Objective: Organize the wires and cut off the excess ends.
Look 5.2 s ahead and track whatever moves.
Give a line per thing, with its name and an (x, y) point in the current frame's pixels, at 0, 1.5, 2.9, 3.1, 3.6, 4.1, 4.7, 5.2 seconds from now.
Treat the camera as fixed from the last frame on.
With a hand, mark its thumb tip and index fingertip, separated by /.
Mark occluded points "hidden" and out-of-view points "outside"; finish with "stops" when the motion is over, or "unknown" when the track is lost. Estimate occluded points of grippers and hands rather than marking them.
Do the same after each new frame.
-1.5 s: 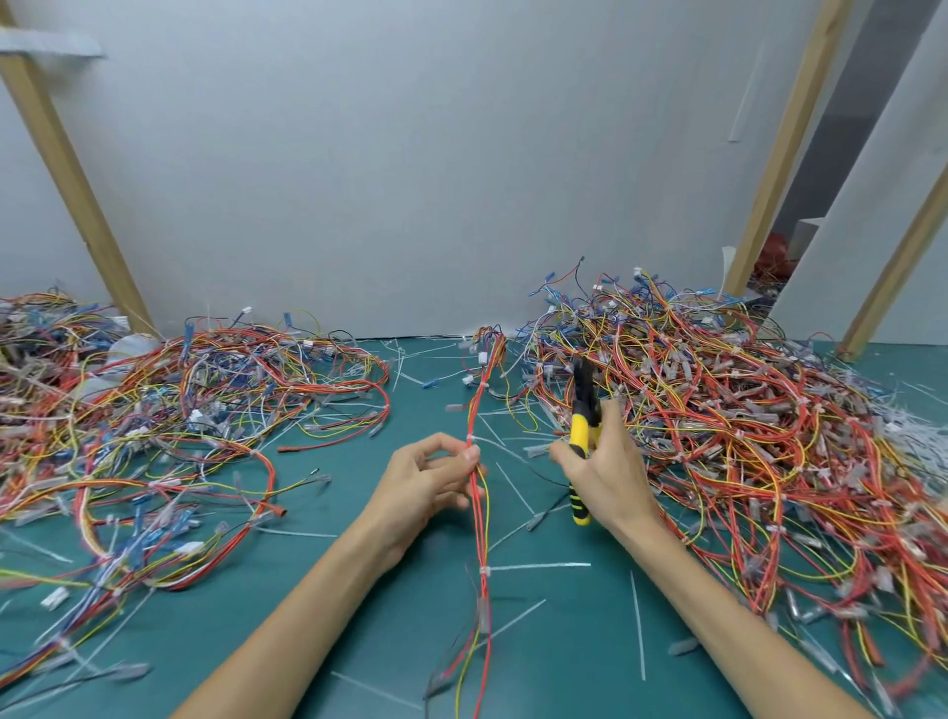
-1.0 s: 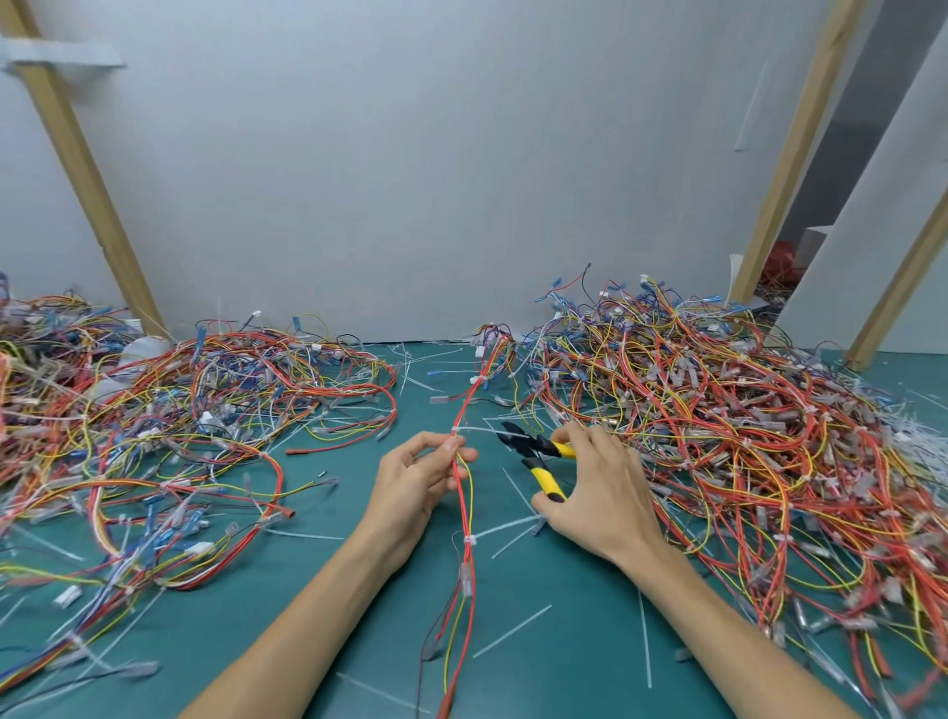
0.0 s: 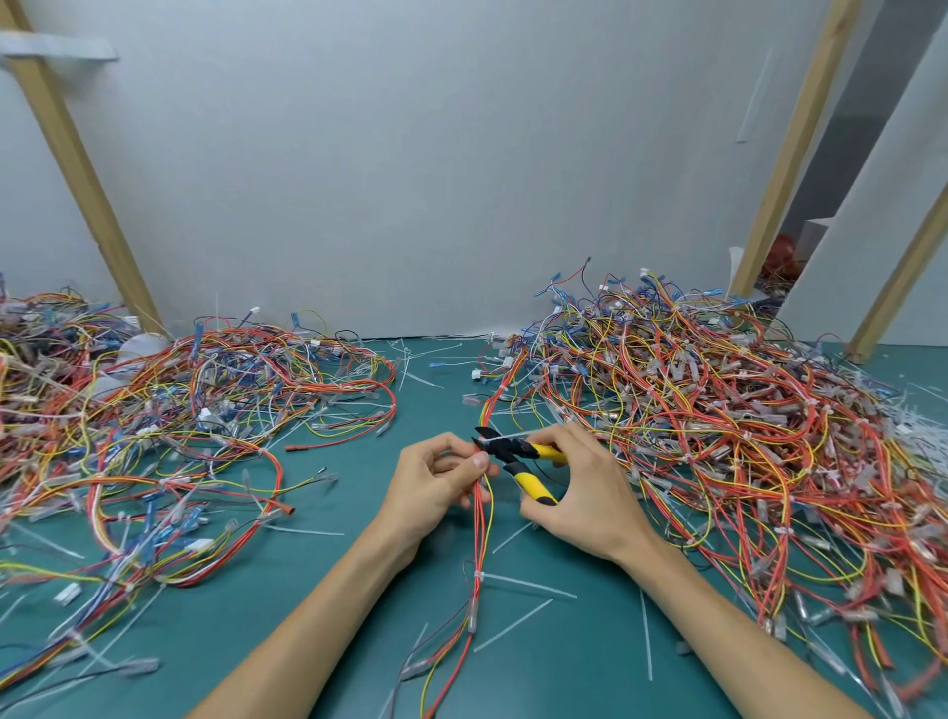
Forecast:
red and yellow wire harness: (483, 489) (473, 484) (475, 484) (474, 487) (460, 477) (467, 484) stops
left hand: (485, 461)/(478, 467) (473, 456)/(471, 464) (477, 458)/(479, 471) (477, 459)/(481, 471) (458, 445)/(478, 459) (477, 461)/(488, 480) stops
right hand: (525, 497)/(526, 448) (526, 489)/(523, 451) (528, 496)/(527, 454) (524, 489)/(521, 453) (509, 473)/(524, 440) (537, 479)/(555, 474) stops

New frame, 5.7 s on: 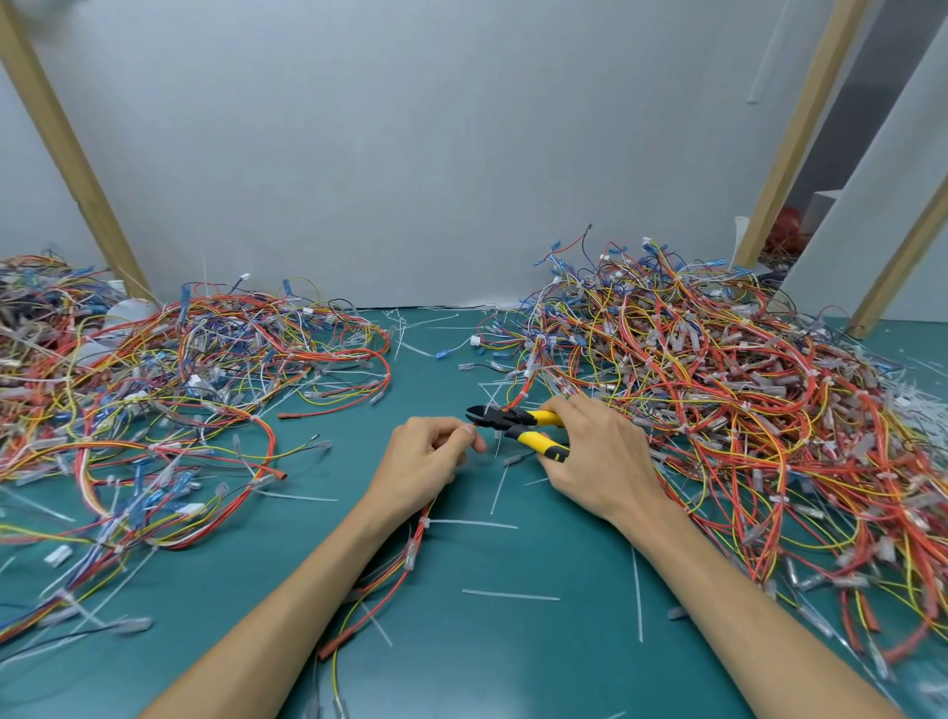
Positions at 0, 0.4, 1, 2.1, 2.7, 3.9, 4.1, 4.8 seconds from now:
left hand: (469, 427)/(482, 455) (469, 427)/(482, 453) (468, 426)/(483, 453) (466, 425)/(479, 455) (466, 432)/(479, 458) (468, 431)/(462, 460) stops
right hand: (529, 443)/(543, 420) (527, 443)/(553, 438) (529, 448)/(549, 440) (532, 451)/(547, 437) (523, 450)/(544, 441) (529, 449)/(547, 441) (529, 449)/(538, 426) (533, 456)/(541, 426)

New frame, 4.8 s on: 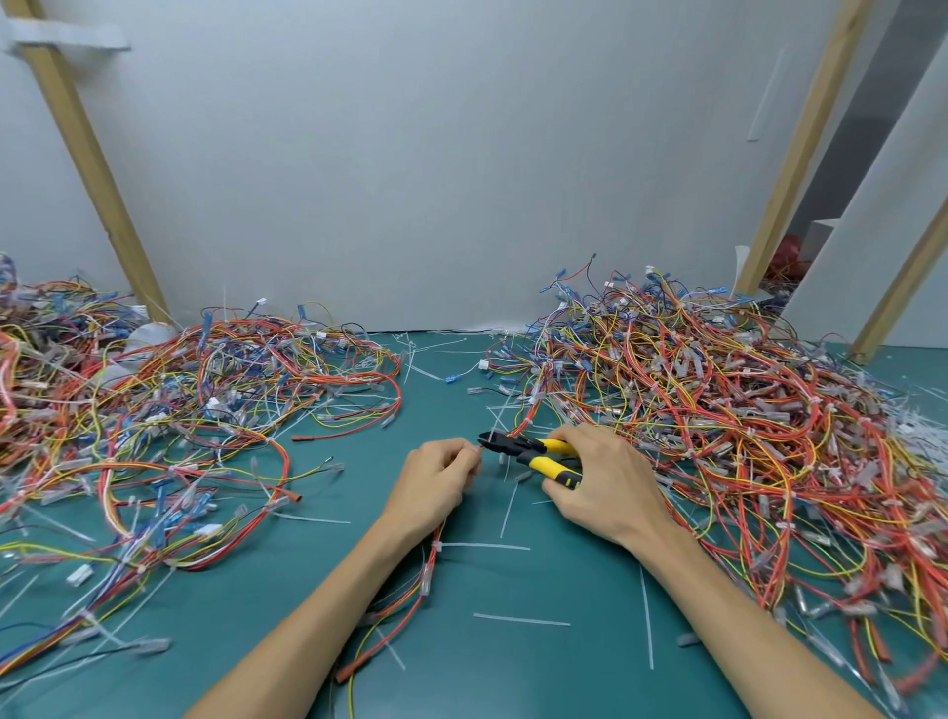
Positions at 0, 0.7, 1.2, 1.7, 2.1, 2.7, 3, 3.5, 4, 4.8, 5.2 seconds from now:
yellow and black cutting pliers: (530, 454) (529, 455) (526, 456) (527, 456) (528, 458) (529, 457) (528, 455) (530, 448) (521, 432) (545, 434) (528, 440)
red and yellow wire harness: (464, 476) (464, 476) (462, 476) (462, 476) (463, 476) (462, 477) (462, 475) (416, 450) (393, 435) (467, 419) (462, 430)
left hand: (474, 452)/(471, 479) (474, 451)/(473, 480) (473, 452)/(474, 479) (473, 452)/(474, 479) (474, 453)/(475, 481) (475, 453)/(476, 483) (474, 451)/(475, 479) (432, 411)/(452, 422) (384, 393)/(415, 394) (460, 387)/(484, 403) (463, 390)/(463, 420)
right hand: (542, 480)/(549, 450) (536, 472)/(558, 463) (534, 472)/(560, 464) (539, 479)/(564, 475) (539, 480)/(565, 479) (540, 477)/(573, 481) (539, 478)/(564, 481) (542, 473)/(573, 474) (489, 464)/(501, 478) (486, 487)/(509, 460) (464, 508)/(495, 472)

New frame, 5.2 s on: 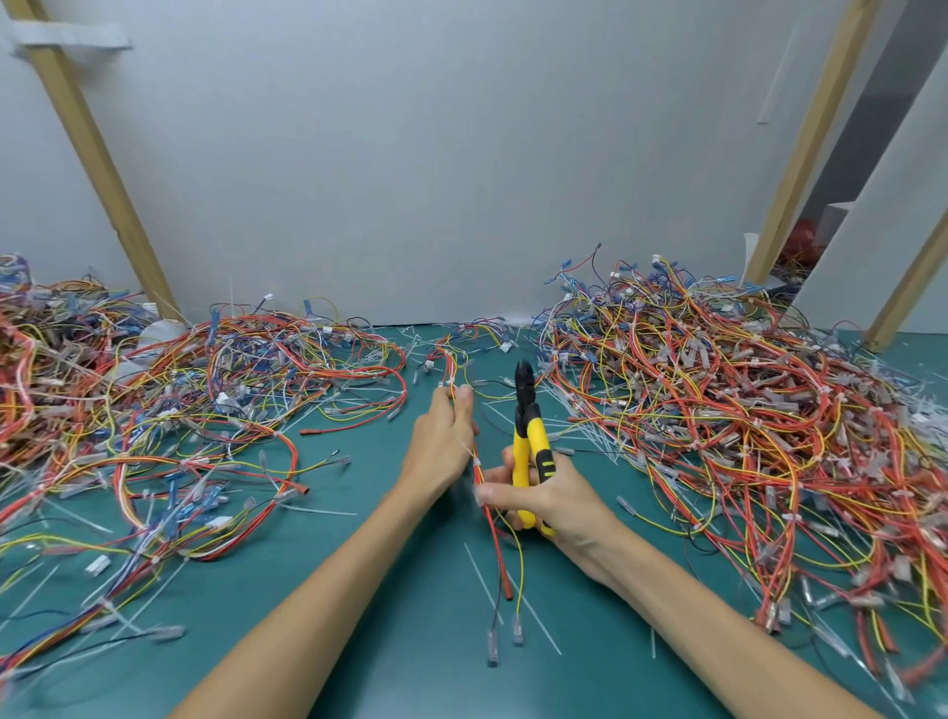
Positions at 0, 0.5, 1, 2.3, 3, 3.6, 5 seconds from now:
yellow and black cutting pliers: (530, 433) (557, 423) (551, 422) (554, 441) (546, 435) (553, 428) (523, 446)
red and yellow wire harness: (465, 422) (491, 432) (466, 427) (481, 443) (478, 438) (479, 438) (471, 438)
left hand: (466, 383)/(467, 413) (471, 427)/(507, 457) (474, 452)/(490, 455) (471, 449)/(495, 475) (476, 451)/(496, 473) (474, 450)/(489, 475) (469, 449)/(480, 476)
right hand: (467, 500)/(498, 464) (490, 477)/(516, 450) (506, 478)/(515, 450) (546, 417)/(522, 471) (540, 430)/(552, 482) (553, 417)/(519, 440) (527, 464)/(544, 433)

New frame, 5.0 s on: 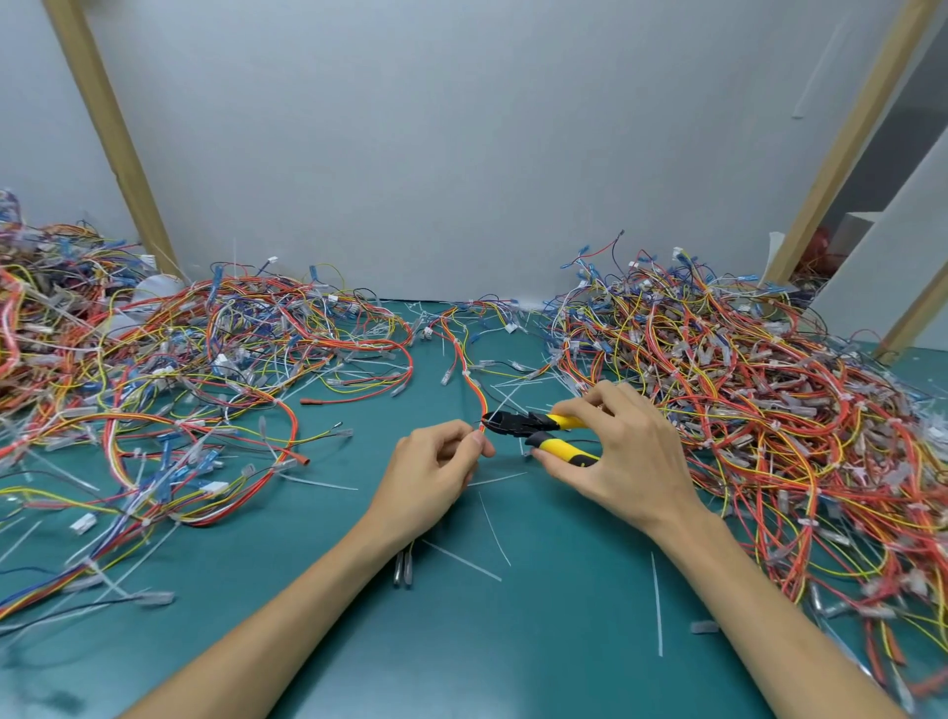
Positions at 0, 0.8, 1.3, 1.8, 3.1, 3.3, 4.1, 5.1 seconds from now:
right hand: (540, 451)/(559, 420) (530, 460)/(539, 426) (536, 453)/(546, 410) (538, 451)/(549, 411) (534, 452)/(541, 418) (536, 449)/(543, 417) (530, 448)/(539, 415) (540, 448)/(546, 410)

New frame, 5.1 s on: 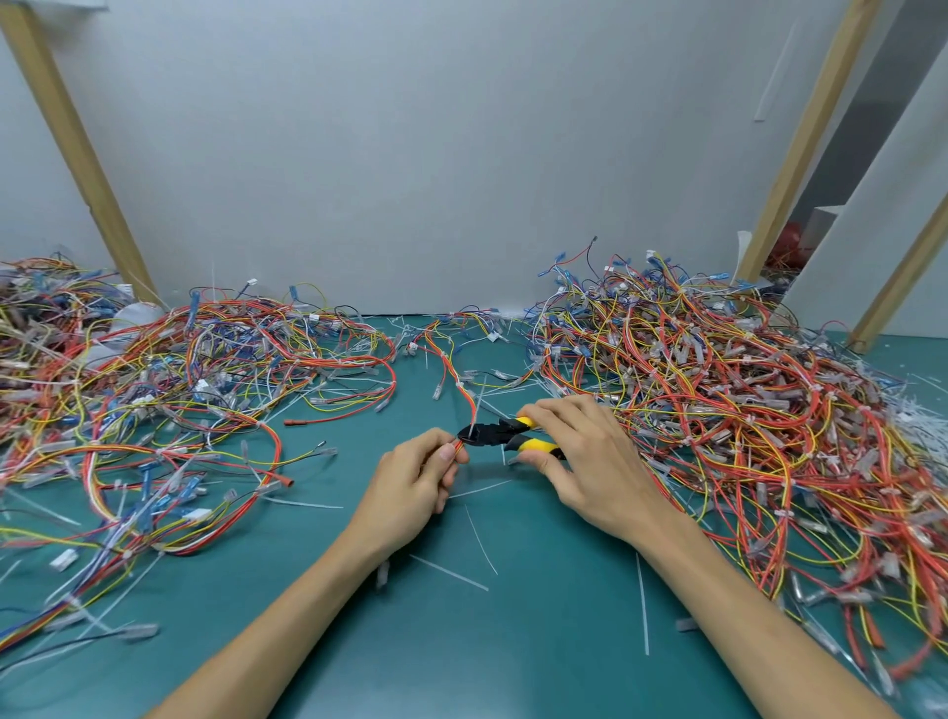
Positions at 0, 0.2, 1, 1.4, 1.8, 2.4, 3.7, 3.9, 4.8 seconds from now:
yellow and black cutting pliers: (510, 436) (503, 441) (505, 430) (514, 433) (514, 433) (522, 420) (575, 404) (577, 413) (580, 412)
red and yellow wire harness: (471, 426) (468, 425) (460, 419) (469, 423) (469, 422) (462, 424) (516, 478) stops
left hand: (446, 443)/(463, 464) (443, 440)/(461, 462) (450, 437)/(466, 452) (460, 448)/(474, 456) (459, 447)/(473, 457) (455, 443)/(472, 447) (492, 475)/(447, 501) (480, 481)/(459, 492) (436, 339)/(444, 332)
right hand: (522, 455)/(527, 418) (513, 472)/(523, 411) (511, 451)/(520, 418) (522, 453)/(526, 415) (524, 455)/(528, 419) (523, 442)/(535, 401) (586, 389)/(553, 398) (591, 390)/(544, 414) (594, 392)/(546, 416)

